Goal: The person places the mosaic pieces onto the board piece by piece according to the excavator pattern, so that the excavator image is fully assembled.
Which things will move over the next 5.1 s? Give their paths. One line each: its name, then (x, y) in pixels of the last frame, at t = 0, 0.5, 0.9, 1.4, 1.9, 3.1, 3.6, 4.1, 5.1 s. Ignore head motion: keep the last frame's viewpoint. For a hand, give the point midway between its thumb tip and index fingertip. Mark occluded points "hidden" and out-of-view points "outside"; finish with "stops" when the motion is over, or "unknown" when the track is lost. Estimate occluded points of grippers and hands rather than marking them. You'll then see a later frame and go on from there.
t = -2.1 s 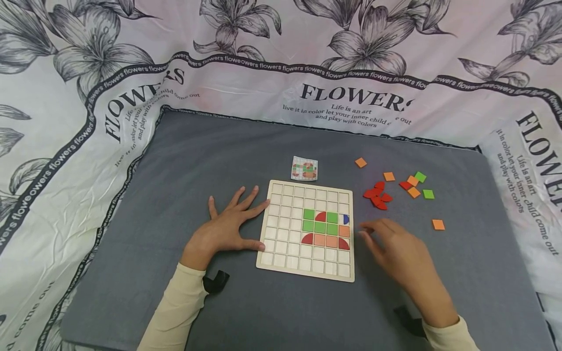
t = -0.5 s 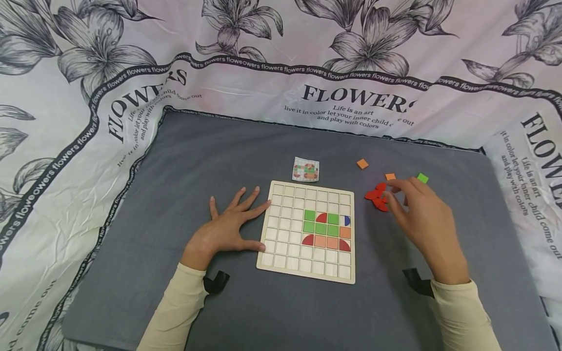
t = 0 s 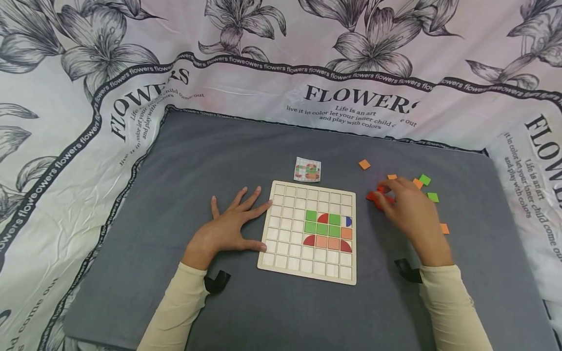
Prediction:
red quarter-circle mosaic tile: (371, 196) (372, 194) (373, 194) (369, 194) (358, 196) (316, 237) (311, 245) (307, 250) (307, 251)
right hand: (381, 192) (374, 196) (374, 196) (374, 194) (362, 200) (320, 242) (317, 249) stops

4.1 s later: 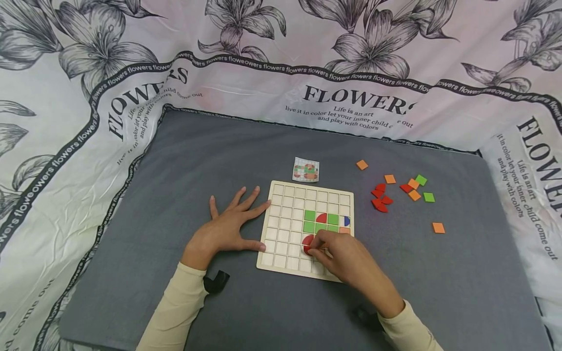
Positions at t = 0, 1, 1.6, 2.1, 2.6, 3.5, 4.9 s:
orange square mosaic tile: (438, 227) (438, 227) (438, 227) (438, 227) (439, 227) (439, 227) (376, 222)
right hand: (313, 253) (314, 252) (312, 251) (353, 224) (423, 213) (441, 225) (381, 225)

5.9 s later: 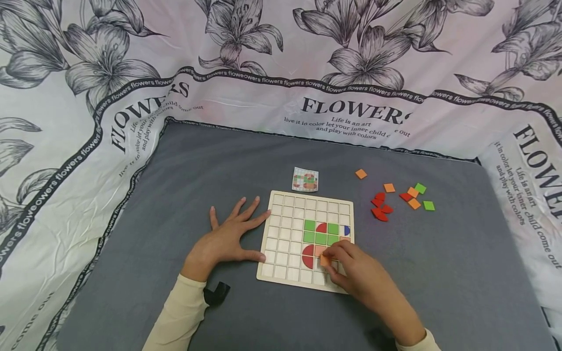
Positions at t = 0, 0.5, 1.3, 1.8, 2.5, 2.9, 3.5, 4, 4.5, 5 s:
right hand: (329, 262) (325, 265) (323, 267) (323, 267) (324, 266) (333, 258) (385, 225) (419, 212) (423, 209) (422, 207)

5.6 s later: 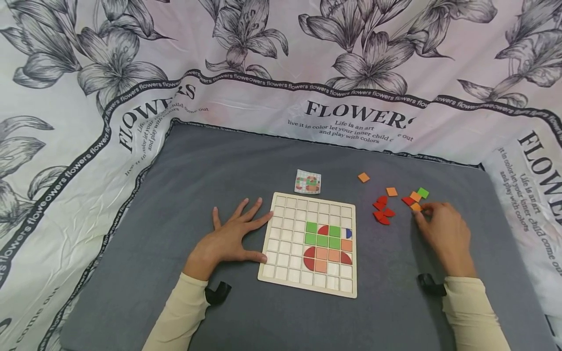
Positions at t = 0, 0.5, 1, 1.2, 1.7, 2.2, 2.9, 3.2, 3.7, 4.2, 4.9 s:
orange square mosaic tile: (416, 208) (416, 207) (416, 209) (412, 213) (385, 222) (358, 238) (336, 262) (333, 266) stops
right hand: (420, 210) (419, 211) (420, 215) (417, 218) (395, 228) (365, 242) (344, 264) (342, 267) stops

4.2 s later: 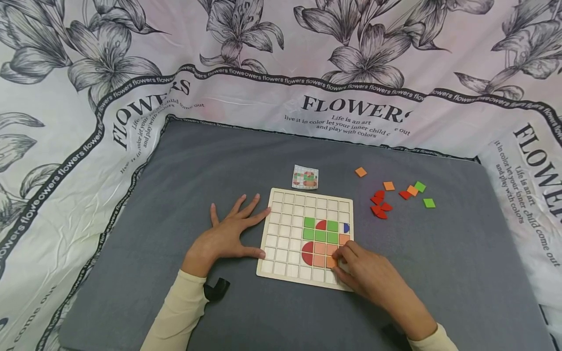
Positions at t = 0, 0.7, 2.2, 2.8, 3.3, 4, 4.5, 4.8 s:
right hand: (339, 264) (339, 265) (370, 234) (385, 217) (382, 213) stops

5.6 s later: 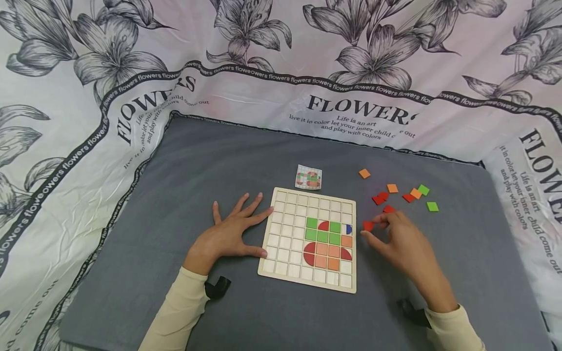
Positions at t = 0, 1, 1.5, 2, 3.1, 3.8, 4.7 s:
red quarter-circle mosaic tile: (368, 226) (353, 254) (349, 262) (347, 266) (345, 265) (345, 264) (348, 274)
right hand: (373, 230) (359, 257) (354, 267) (352, 270) (354, 268) (353, 264) (397, 213)

